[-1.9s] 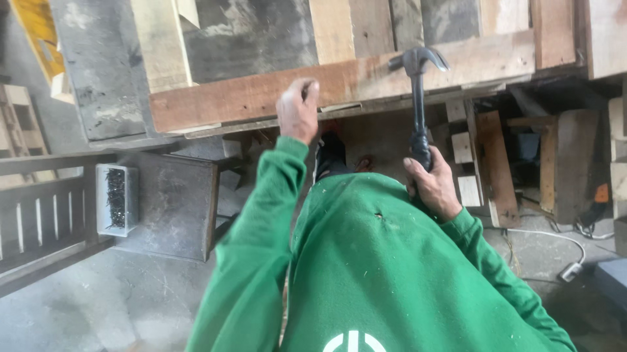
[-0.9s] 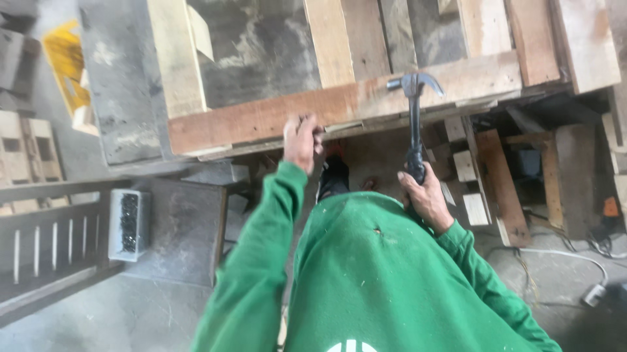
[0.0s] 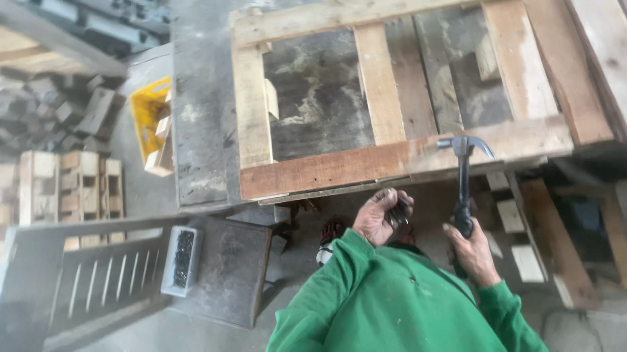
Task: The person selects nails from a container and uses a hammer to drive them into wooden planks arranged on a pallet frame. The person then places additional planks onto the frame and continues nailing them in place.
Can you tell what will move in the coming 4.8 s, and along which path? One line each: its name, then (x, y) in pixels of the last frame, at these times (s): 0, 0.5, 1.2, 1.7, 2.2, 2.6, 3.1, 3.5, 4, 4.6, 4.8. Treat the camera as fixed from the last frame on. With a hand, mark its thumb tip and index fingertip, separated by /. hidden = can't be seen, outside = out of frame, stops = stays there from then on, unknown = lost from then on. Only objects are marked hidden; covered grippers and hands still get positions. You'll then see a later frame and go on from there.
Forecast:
claw hammer with black grip: (463, 191) (505, 229) (485, 226) (508, 227) (499, 166) (508, 175) (503, 179) (520, 252) (490, 253) (484, 240) (470, 232)
handful of dark nails: (397, 214) (400, 218) (442, 168) (433, 175) (435, 177) (436, 180) (432, 179) (436, 169) (445, 176) stops
left hand: (391, 192)/(394, 194) (399, 200)/(407, 209) (452, 168)/(453, 170) (441, 174)/(435, 158) (441, 174)/(440, 167) (441, 174)/(441, 167) (440, 172)/(436, 162) (455, 168)/(452, 167) (461, 182)/(461, 177) (460, 187)/(461, 181) (458, 187)/(461, 181)
right hand: (445, 226)/(453, 222) (473, 257)/(485, 261) (470, 257)/(479, 260) (499, 262)/(499, 259) (522, 167)/(513, 185) (526, 166)/(524, 185) (525, 177)/(521, 194) (502, 289)/(507, 272) (466, 281)/(470, 276) (470, 266)/(466, 265) (469, 261)/(464, 263)

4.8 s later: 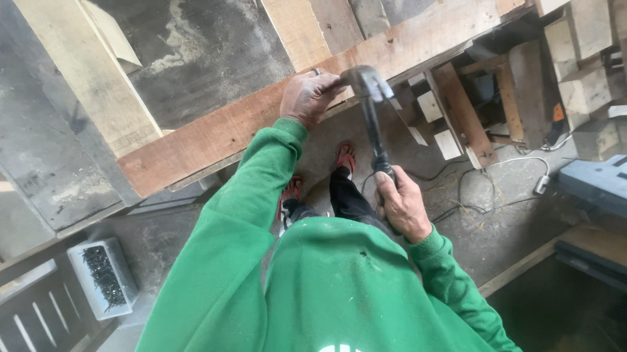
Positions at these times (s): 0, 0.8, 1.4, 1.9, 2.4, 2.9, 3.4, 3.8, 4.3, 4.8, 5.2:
claw hammer with black grip: (375, 139) (577, 212) (398, 133) (383, 139) (377, 42) outside outside stops
handful of dark nails: (319, 82) (293, 78) (284, 75) (293, 79) (289, 64) (286, 58) hidden hidden hidden hidden hidden
left hand: (343, 88)/(344, 79) (295, 66)/(295, 63) (295, 69)/(294, 65) (293, 73)/(293, 64) (295, 57)/(295, 45) (288, 47)/(287, 49) outside outside outside outside outside
right hand: (385, 177)/(381, 180) (515, 201)/(483, 188) (405, 187)/(394, 191) (384, 174)/(384, 188) (403, 75)/(410, 65) outside outside outside outside outside outside

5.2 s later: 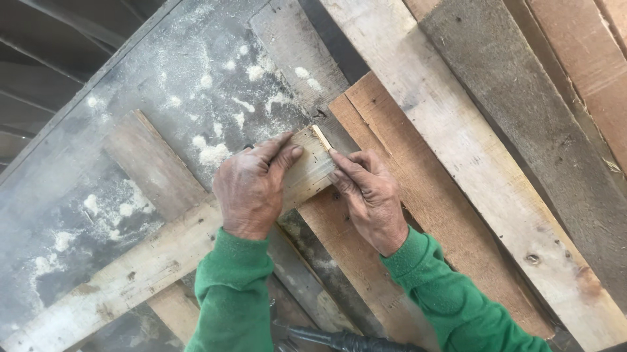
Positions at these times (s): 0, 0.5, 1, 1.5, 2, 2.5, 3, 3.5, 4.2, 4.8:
claw hammer with black grip: (338, 340) (338, 340) (338, 340) (338, 340) (338, 340) (323, 341) (361, 339) (356, 232) (362, 231) (360, 222)
handful of dark nails: hidden hidden hidden hidden (213, 157) (212, 161) (208, 146) (207, 166) (259, 156) (252, 139)
pale knotty wooden plank: (167, 256) (165, 252) (164, 258) (168, 258) (170, 246) (143, 243) stops
left hand: (299, 149)/(289, 135) (289, 153)/(283, 141) (292, 152)/(286, 140) (294, 147)/(292, 139) (226, 142)/(223, 130) (218, 149)/(219, 132) (213, 138)/(211, 120) (223, 149)/(231, 152) (274, 146)/(276, 138) (289, 147)/(288, 138)
right hand: (332, 180)/(328, 154) (327, 184)/(329, 163) (329, 178)/(332, 168) (333, 175)/(334, 168) (330, 178)/(335, 172) outside/(333, 335) outside (355, 291)/(362, 288) (357, 290)/(359, 285) (343, 309)/(350, 284)

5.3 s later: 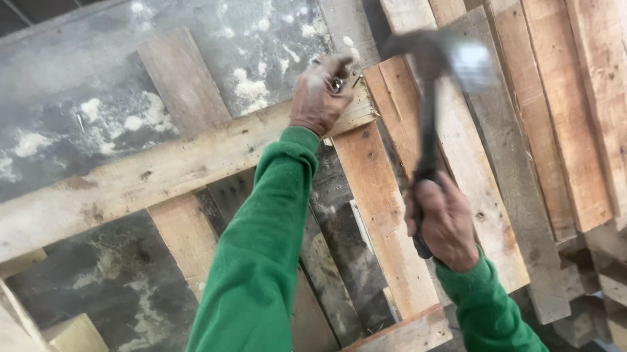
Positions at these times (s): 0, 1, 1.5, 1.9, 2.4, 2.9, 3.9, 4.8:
claw hammer with black grip: (428, 137) (407, 130) (400, 132) (402, 143) (315, 230) (158, 315) (95, 276) (38, 273)
handful of dark nails: (335, 85) (289, 58) (296, 55) (290, 56) (188, 224) (48, 350) outside outside
left hand: (346, 79)/(350, 64) (296, 47)/(300, 44) (299, 47)/(299, 40) (282, 48)/(287, 26) (167, 221)/(154, 207) (22, 347)/(28, 341) outside outside
right hand: (428, 186)/(413, 186) (423, 158)/(416, 166) (407, 164)/(405, 177) (406, 170)/(407, 172) (326, 258)/(327, 257) (169, 344)/(180, 337) (97, 310)/(120, 305) (37, 319)/(73, 306)

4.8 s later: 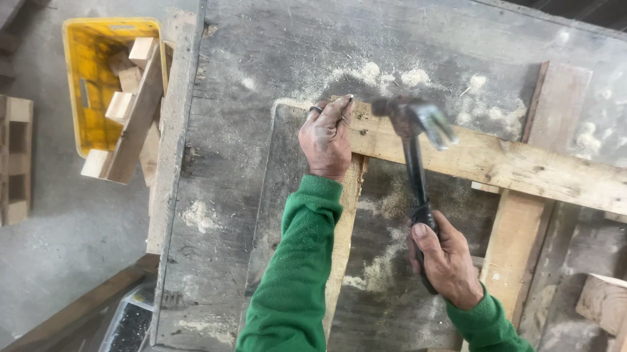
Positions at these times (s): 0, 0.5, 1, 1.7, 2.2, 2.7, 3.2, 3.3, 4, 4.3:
claw hammer with black grip: (417, 186) (438, 171) (433, 213) (442, 204) (420, 196) (420, 165) (391, 143) (401, 150) (398, 213) (395, 211)
handful of dark nails: (321, 110) (325, 116) (326, 90) (325, 96) (329, 99) (341, 134) (343, 133) (342, 131) (312, 138) (330, 105)
pale knotty wooden plank: (524, 168) (524, 168) (523, 170) (522, 165) (524, 169) (517, 185) (516, 180) (516, 181) (547, 199) (559, 196)
left hand: (352, 106)/(348, 96) (338, 98)/(339, 93) (350, 96)/(350, 97) (348, 101)/(346, 106) (350, 99)/(346, 98) (354, 125)/(345, 119) (355, 123)/(348, 117) (355, 125)/(349, 119) (337, 128)/(331, 121) (354, 99)/(340, 112)
right hand: (421, 231)/(414, 231) (438, 221)/(426, 222) (435, 244)/(423, 251) (443, 242)/(431, 247) (421, 228)/(417, 231) (433, 209)/(434, 210) (413, 182)/(420, 184) (425, 197)/(423, 195) (397, 243)/(395, 240) (396, 244)/(390, 241)

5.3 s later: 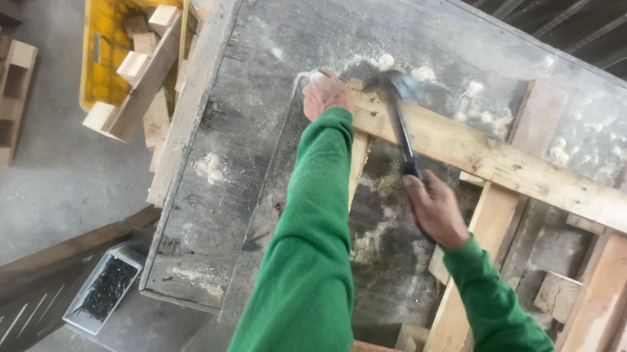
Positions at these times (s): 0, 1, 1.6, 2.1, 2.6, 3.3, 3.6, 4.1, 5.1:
claw hammer with black grip: (405, 147) hidden (607, 174) (405, 133) (401, 135) (535, 267) (458, 255) (487, 269) (522, 265)
handful of dark nails: hidden hidden hidden hidden hidden (344, 77) (406, 141) (458, 202) (520, 172)
left hand: (322, 69)/(336, 90) (322, 69)/(335, 89) (324, 68)/(336, 87) (323, 61)/(329, 84) (322, 55)/(329, 73) (336, 58)/(343, 57) (406, 120)/(425, 114) (469, 180)/(473, 172) (542, 178)/(533, 171)
right hand: (426, 182)/(421, 184) (515, 188)/(504, 166) (509, 180)/(487, 167) (410, 159)/(411, 160) (411, 170)/(408, 170) (513, 288)/(503, 287) (470, 291)/(479, 281) (501, 305)/(493, 291) (514, 290)/(502, 286)

